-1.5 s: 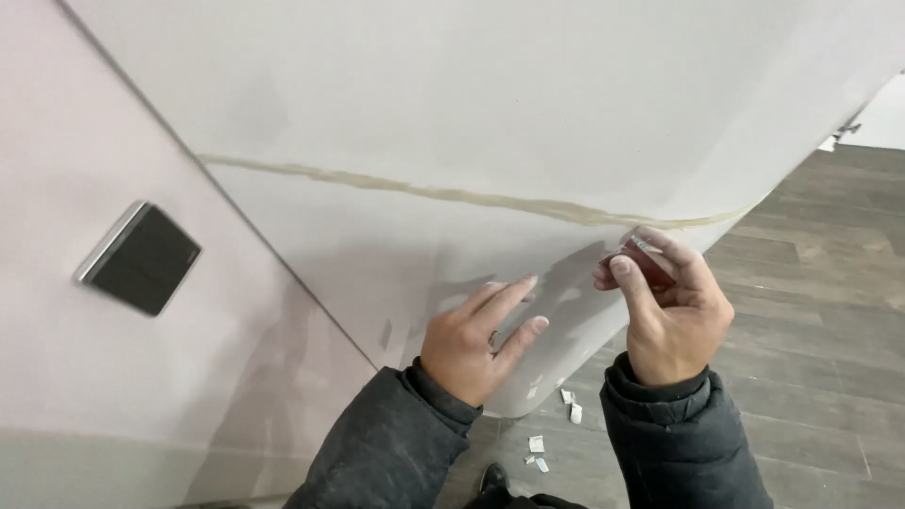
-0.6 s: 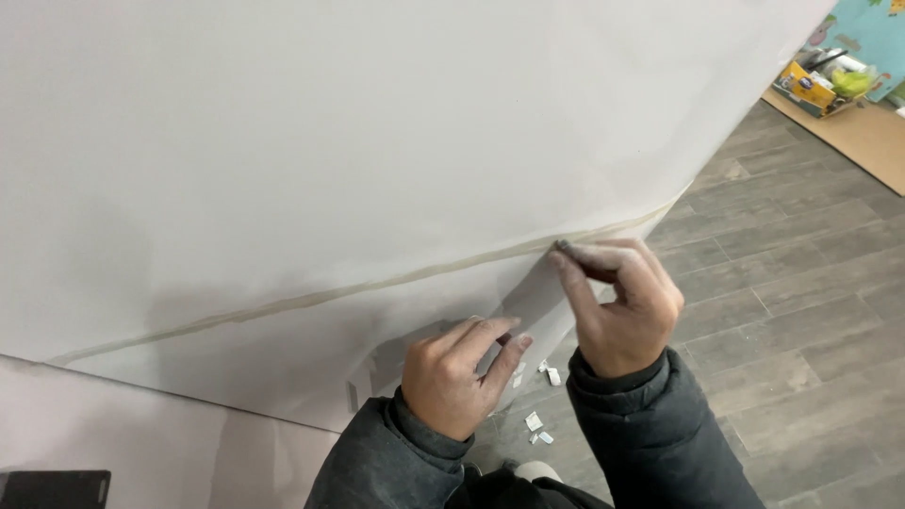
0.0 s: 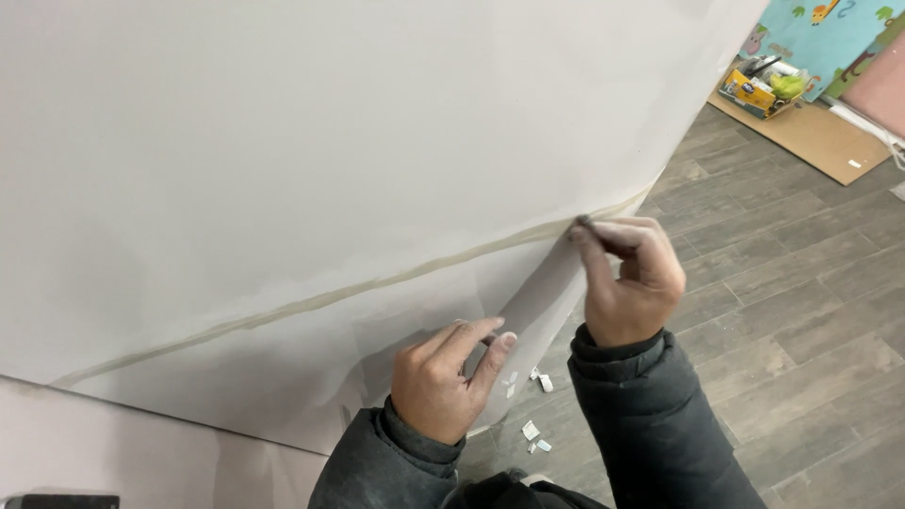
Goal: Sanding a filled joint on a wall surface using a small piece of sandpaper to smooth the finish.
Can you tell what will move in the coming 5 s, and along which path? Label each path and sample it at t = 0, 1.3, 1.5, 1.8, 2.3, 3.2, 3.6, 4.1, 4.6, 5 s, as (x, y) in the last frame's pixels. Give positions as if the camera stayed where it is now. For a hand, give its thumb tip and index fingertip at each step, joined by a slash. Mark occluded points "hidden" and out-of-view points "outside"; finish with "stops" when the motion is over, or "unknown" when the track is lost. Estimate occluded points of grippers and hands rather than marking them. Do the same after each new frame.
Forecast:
small folded reddish-brown sandpaper: (597, 233) (614, 235) (598, 238) (598, 251) (591, 252) (608, 236) (646, 228) (607, 238) (574, 250) (604, 232)
right hand: (573, 229)/(591, 228) (593, 224)/(608, 234) (578, 233)/(596, 235) (582, 232)/(597, 241) (569, 238)/(588, 260) (589, 228)/(609, 248) (623, 211)/(640, 238) (589, 225)/(608, 251) (552, 240)/(568, 258) (575, 222)/(592, 229)

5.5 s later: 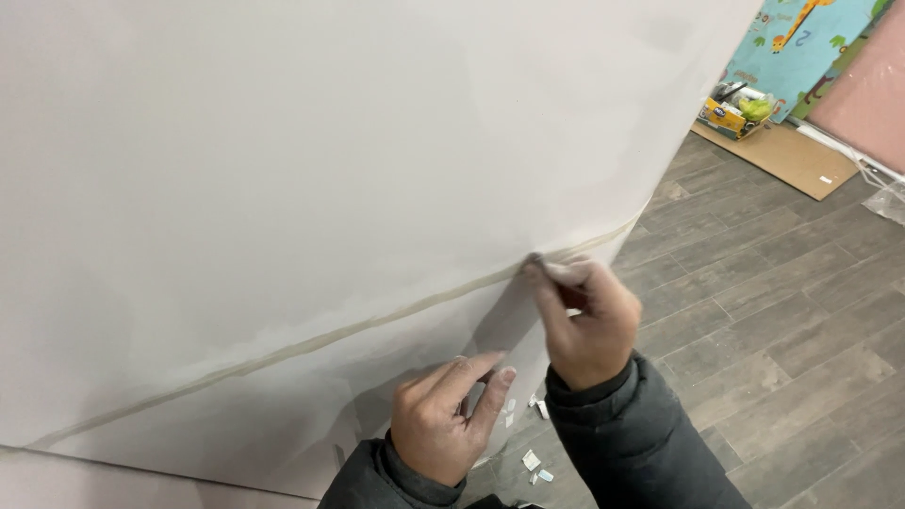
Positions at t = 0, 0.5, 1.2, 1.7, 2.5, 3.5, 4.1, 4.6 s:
small folded reddish-brown sandpaper: (549, 274) (540, 276) (547, 269) (601, 254) (595, 266) (577, 275) (609, 252) (580, 266)
left hand: (509, 372)/(502, 357) (517, 374)/(511, 358) (496, 371)/(493, 357) (485, 370)/(483, 359) (488, 372)/(488, 361) (495, 376)/(496, 368) stops
right hand: (528, 277)/(541, 274) (515, 275)/(533, 276) (521, 267)/(534, 266) (578, 248)/(592, 263) (554, 266)/(569, 280) (557, 266)/(573, 285) (588, 246)/(601, 263) (559, 257)/(578, 280)

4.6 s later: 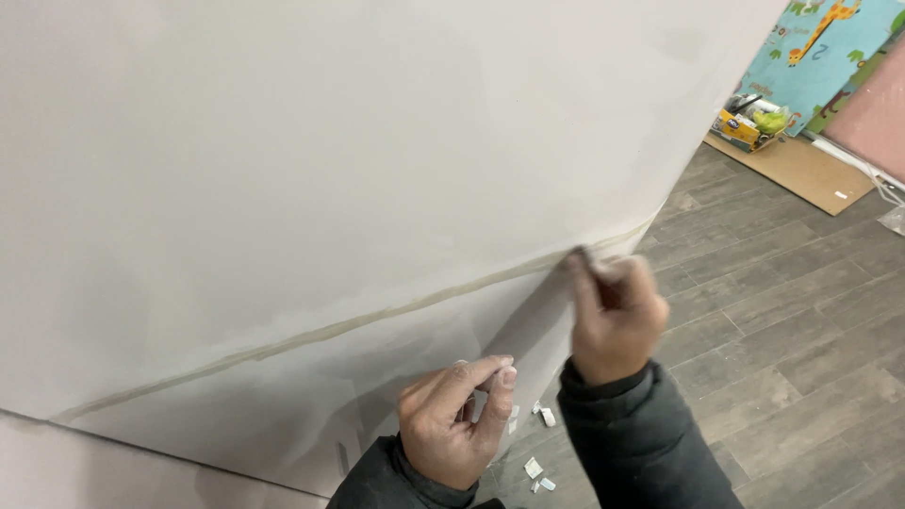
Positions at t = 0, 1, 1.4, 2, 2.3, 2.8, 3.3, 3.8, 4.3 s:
small folded reddish-brown sandpaper: (593, 270) (570, 272) (585, 272) (529, 292) (568, 275) (593, 264) (659, 254) (644, 338) (717, 354)
left hand: (506, 373)/(506, 365) (484, 383)/(493, 375) (482, 381)/(491, 374) (478, 380)/(487, 373) (488, 383)/(501, 379) (482, 385)/(493, 380) (506, 383)/(508, 367) (636, 371)/(615, 335) (719, 353)/(718, 349)
right hand: (571, 261)/(590, 284) (551, 264)/(563, 283) (563, 261)/(577, 281) (503, 289)/(513, 295) (549, 271)/(562, 286) (571, 255)/(583, 272) (640, 237)/(648, 267) (649, 343)/(642, 337) (725, 359)/(693, 332)

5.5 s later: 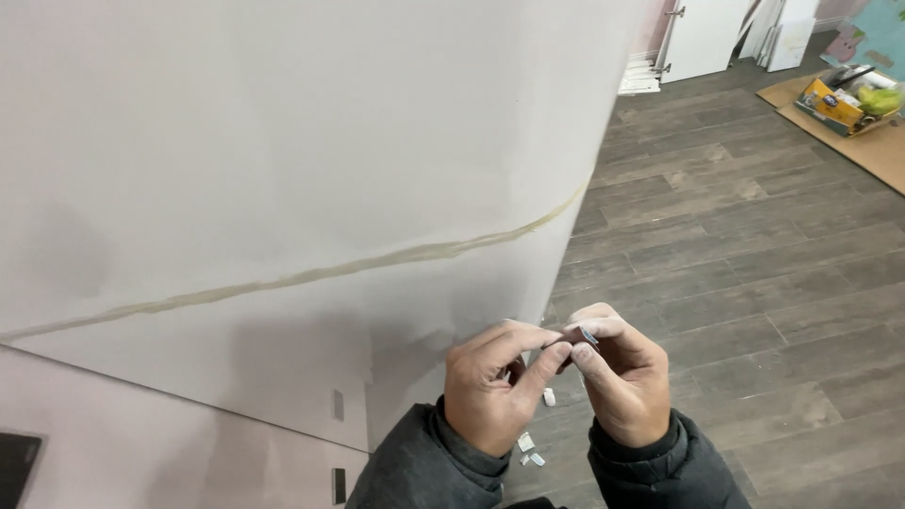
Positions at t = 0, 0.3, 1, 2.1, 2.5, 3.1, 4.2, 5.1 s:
small folded reddish-brown sandpaper: (574, 341) (526, 330) (511, 243) (485, 244) (489, 239) (517, 219) (500, 221) (485, 233)
left hand: (566, 345)/(565, 345) (509, 330)/(510, 335) (448, 304)/(451, 301) (434, 306)/(437, 304) (429, 308)/(432, 308) (432, 313)/(434, 300) (443, 307)/(444, 301) (431, 312)/(433, 304)
right hand: (577, 349)/(576, 335) (528, 339)/(528, 328) (501, 239)/(500, 251) (484, 246)/(492, 252) (487, 239)/(495, 243) (523, 214)/(527, 227) (500, 218)/(508, 232) (481, 236)/(495, 242)

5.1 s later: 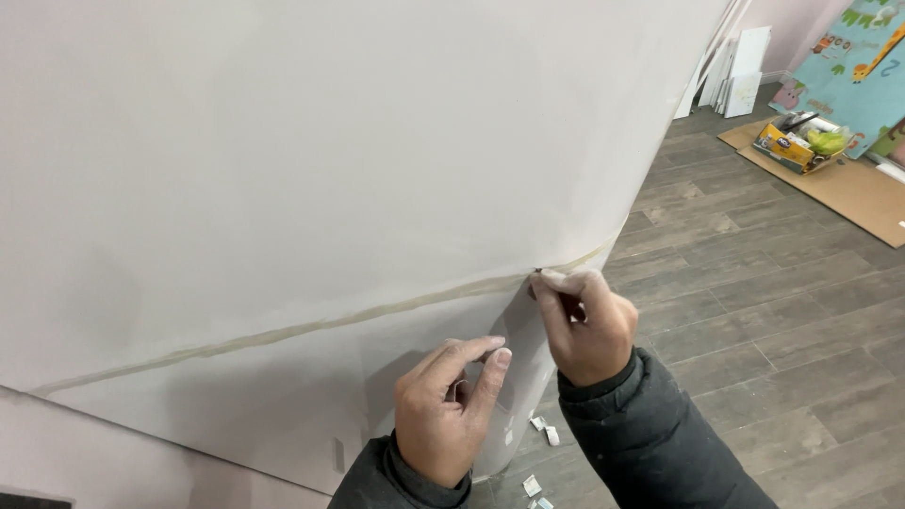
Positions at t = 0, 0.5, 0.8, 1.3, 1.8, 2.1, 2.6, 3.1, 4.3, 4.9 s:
small folded reddish-brown sandpaper: (539, 279) (527, 281) (559, 267) (560, 266) (560, 266) (575, 262) (585, 260) (583, 261) (579, 265) (537, 287)
left hand: (503, 354)/(502, 347) (507, 355)/(506, 350) (510, 357)/(510, 352) (516, 357)/(515, 353) (510, 358)/(510, 353) (511, 361)/(513, 357) (517, 361)/(520, 360) (514, 361)/(515, 357) (498, 364)/(499, 363) (508, 370)/(508, 364)
right hand: (535, 282)/(550, 287) (524, 285)/(532, 284) (554, 267)/(567, 272) (557, 268)/(569, 270) (560, 268)/(569, 274) (578, 262)/(584, 272) (590, 261)/(595, 272) (587, 262)/(596, 274) (583, 263)/(588, 277) (551, 276)/(556, 294)

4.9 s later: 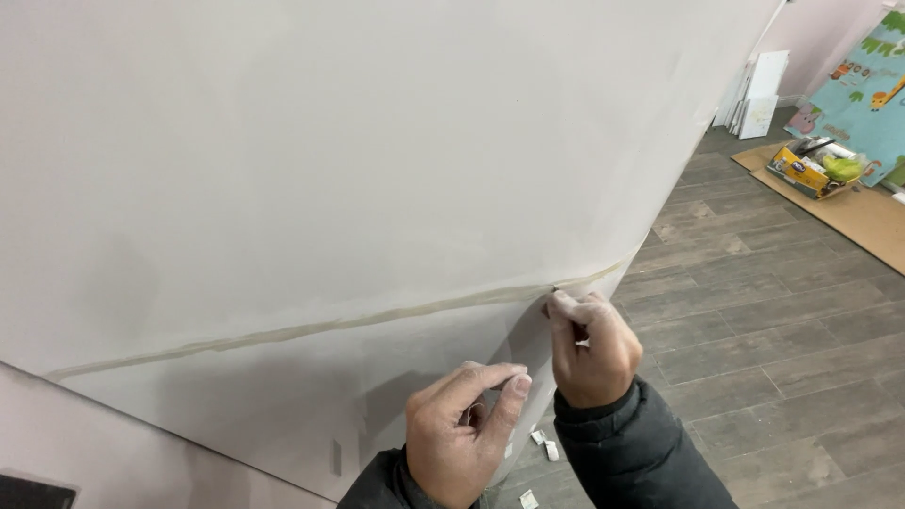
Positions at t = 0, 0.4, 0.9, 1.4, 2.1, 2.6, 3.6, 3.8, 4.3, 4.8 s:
small folded reddish-brown sandpaper: (553, 298) (557, 297) (568, 293) (626, 308) (611, 284) (577, 293) (639, 294) (618, 291) (626, 304) (603, 291)
left hand: (522, 381)/(522, 375) (519, 379)/(521, 373) (523, 380)/(524, 376) (525, 382)/(525, 378) (519, 387)/(520, 383) (518, 386)/(519, 382) (506, 384)/(507, 383) (504, 385)/(505, 385) (498, 390)/(499, 389) (506, 394)/(508, 390)
right hand: (568, 288)/(572, 306) (557, 301)/(563, 317) (571, 291)/(575, 306) (628, 314)/(626, 297) (605, 282)/(619, 306) (580, 292)/(575, 297) (651, 291)/(635, 292) (612, 289)/(621, 290) (613, 282)/(593, 304) (591, 286)/(574, 319)

